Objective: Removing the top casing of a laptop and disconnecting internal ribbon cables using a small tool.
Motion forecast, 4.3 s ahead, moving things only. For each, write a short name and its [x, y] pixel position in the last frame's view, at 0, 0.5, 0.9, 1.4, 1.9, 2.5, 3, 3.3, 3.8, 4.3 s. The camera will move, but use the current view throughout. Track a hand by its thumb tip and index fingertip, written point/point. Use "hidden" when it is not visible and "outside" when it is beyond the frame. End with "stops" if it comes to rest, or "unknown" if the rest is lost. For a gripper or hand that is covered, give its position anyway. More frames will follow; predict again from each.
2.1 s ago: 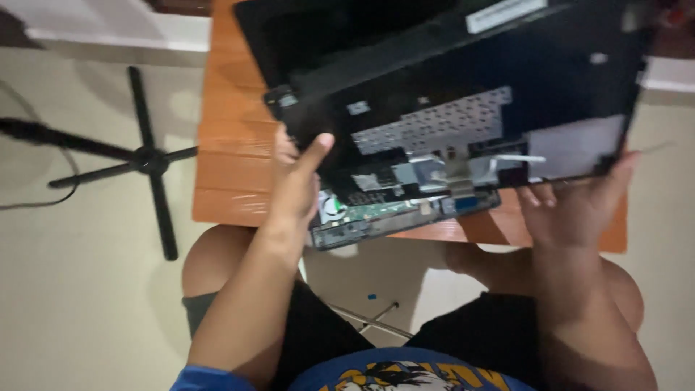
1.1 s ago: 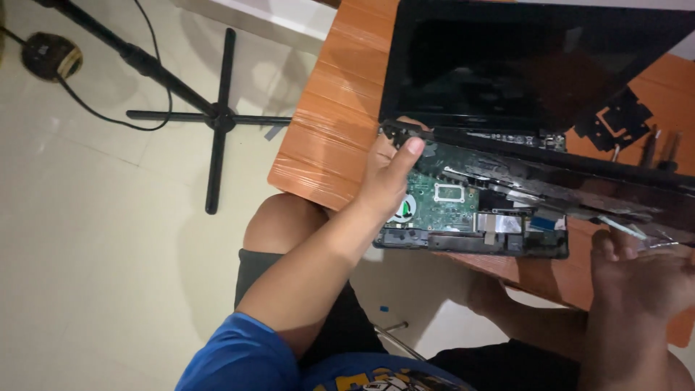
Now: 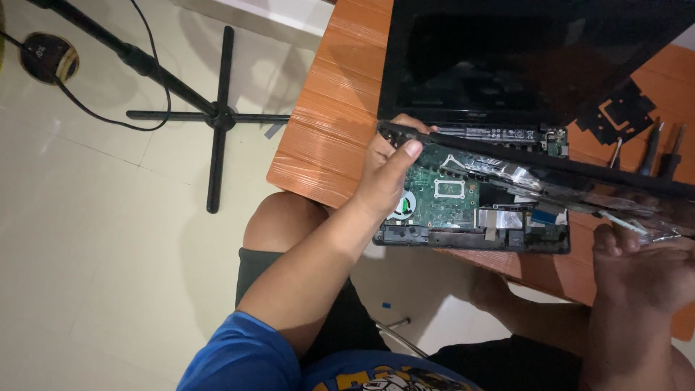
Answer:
left hand: [417, 143]/[426, 137] [414, 143]/[427, 139] [415, 143]/[426, 138] [415, 141]/[427, 138] [416, 140]/[427, 138] [404, 140]/[429, 137] [406, 138]/[427, 134] [403, 139]/[427, 137] [408, 152]/[435, 137] [426, 163]/[431, 118]

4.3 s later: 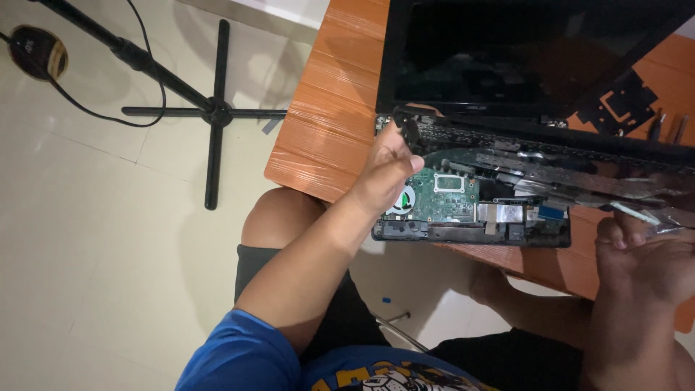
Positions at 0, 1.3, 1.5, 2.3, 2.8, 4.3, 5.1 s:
black laptop top casing: [554, 166] [565, 162] [568, 161] [566, 158] [570, 143] [570, 136] [577, 135]
small clear-handled screwdriver: [665, 228] [650, 227] [649, 225] [648, 226] [657, 228] [656, 231] [662, 229]
left hand: [425, 158]/[430, 112] [437, 145]/[436, 118] [420, 131]/[430, 118] [425, 127]/[436, 111] [439, 136]/[429, 98] [426, 155]/[423, 89] [426, 161]/[417, 89]
right hand: outside/[670, 192] outside/[654, 184] outside/[655, 187] outside/[652, 180] outside/[648, 169] outside/[663, 163] outside/[675, 162]

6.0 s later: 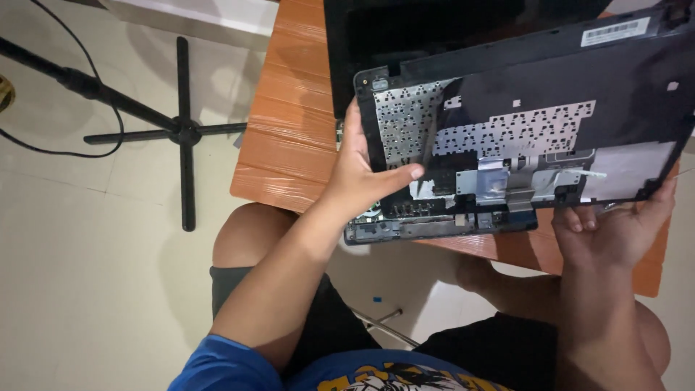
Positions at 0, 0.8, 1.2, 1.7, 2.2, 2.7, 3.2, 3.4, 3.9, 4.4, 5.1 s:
black laptop top casing: [523, 124] [523, 127] [520, 123] [533, 116] [539, 124] [501, 148] [495, 158] [495, 151] [524, 128] [545, 99] [479, 110]
small clear-handled screwdriver: [615, 205] [610, 210] [615, 208] [694, 185] outside [628, 218] [588, 245] [588, 238] [647, 225] [628, 228] [591, 218]
left hand: [419, 168]/[364, 92] [434, 165]/[358, 84] [419, 153]/[360, 87] [383, 127]/[360, 102] [364, 118]/[367, 99] [341, 135]/[349, 114] [328, 124]/[356, 104] [321, 117]/[352, 101] [343, 138]/[340, 145] [466, 223]/[477, 218] [463, 237]/[461, 220]
right hand: [672, 177]/[624, 139] [657, 178]/[610, 141] [669, 180]/[611, 135] [692, 189]/[635, 151] outside/[634, 142] [645, 227]/[585, 173] [604, 252]/[561, 199] [605, 242]/[557, 189] [667, 216]/[622, 172] [679, 205]/[643, 174] [624, 207]/[576, 186]

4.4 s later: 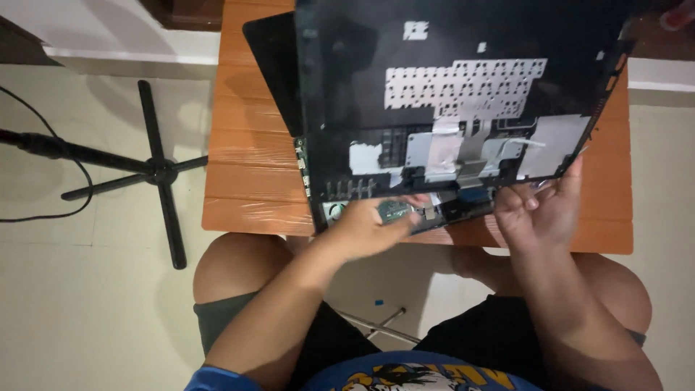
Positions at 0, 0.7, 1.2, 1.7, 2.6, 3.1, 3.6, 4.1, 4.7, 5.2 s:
black laptop top casing: [456, 87] [402, 106] [399, 104] [402, 99] [397, 114] [395, 103] [398, 99] [396, 104] [394, 115] [403, 111]
small clear-handled screwdriver: [546, 187] [516, 186] [518, 186] [521, 183] [524, 186] [521, 180] [524, 177] [523, 180] [521, 188] [534, 182]
left hand: [416, 215]/[424, 207] [416, 229]/[409, 213] [418, 226]/[411, 209] [421, 224]/[413, 205] [411, 190]/[403, 171] [408, 207]/[397, 192] [419, 203]/[411, 184] [415, 199]/[405, 184] [404, 202]/[395, 183] [420, 196]/[406, 213]
right hand: [578, 159]/[547, 139] [539, 170]/[499, 160] [540, 170]/[492, 164] [547, 166]/[497, 158] [541, 171]/[495, 160] [535, 167]/[491, 157] [543, 163]/[490, 154] [546, 164]/[490, 153] [537, 177]/[490, 159] [550, 172]/[501, 151]

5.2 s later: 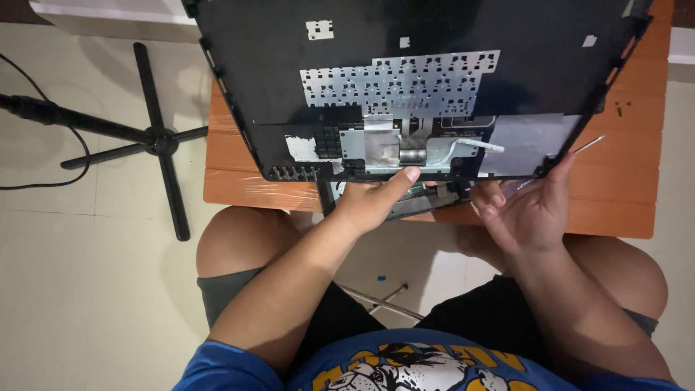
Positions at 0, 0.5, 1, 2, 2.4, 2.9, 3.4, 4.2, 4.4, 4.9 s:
black laptop top casing: [404, 74] [403, 73] [409, 69] [424, 42] [407, 43] [402, 47] [414, 59] [413, 58] [413, 57] [418, 49]
small clear-handled screwdriver: [546, 171] [544, 170] [549, 167] [564, 153] [555, 151] [552, 154] [565, 166] [565, 165] [564, 165] [565, 158]
left hand: [414, 173]/[405, 186] [412, 175]/[416, 160] [418, 193]/[389, 189] [422, 171]/[400, 190] [416, 157]/[386, 188] [409, 160]/[370, 184] [419, 177]/[421, 165] [404, 159]/[433, 156] [406, 160]/[402, 182] [407, 151]/[404, 162]
right hand: [570, 160]/[512, 129] [566, 159]/[503, 140] [573, 156]/[506, 134] [593, 139]/[533, 102] [581, 142]/[518, 107] [574, 146]/[509, 112] [589, 159]/[514, 126] [589, 158]/[521, 122] [588, 160]/[522, 122] [592, 150]/[524, 113]

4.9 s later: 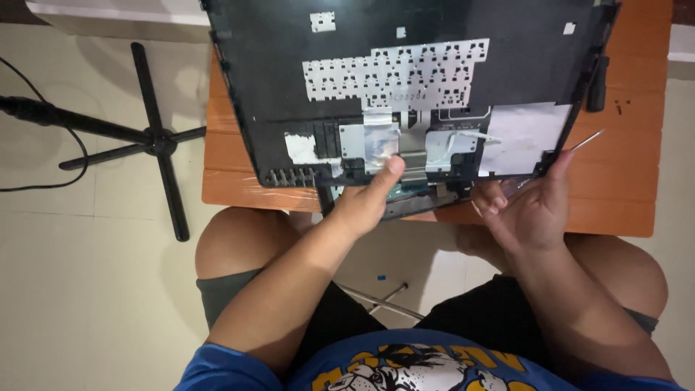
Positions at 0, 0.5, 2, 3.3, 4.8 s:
black laptop top casing: [402, 68] [403, 75] [406, 83] [404, 79] [408, 72]
left hand: [395, 161]/[395, 176] [406, 163]/[394, 196] [412, 179]/[409, 168] [413, 180]/[410, 182] [417, 187]/[382, 190]

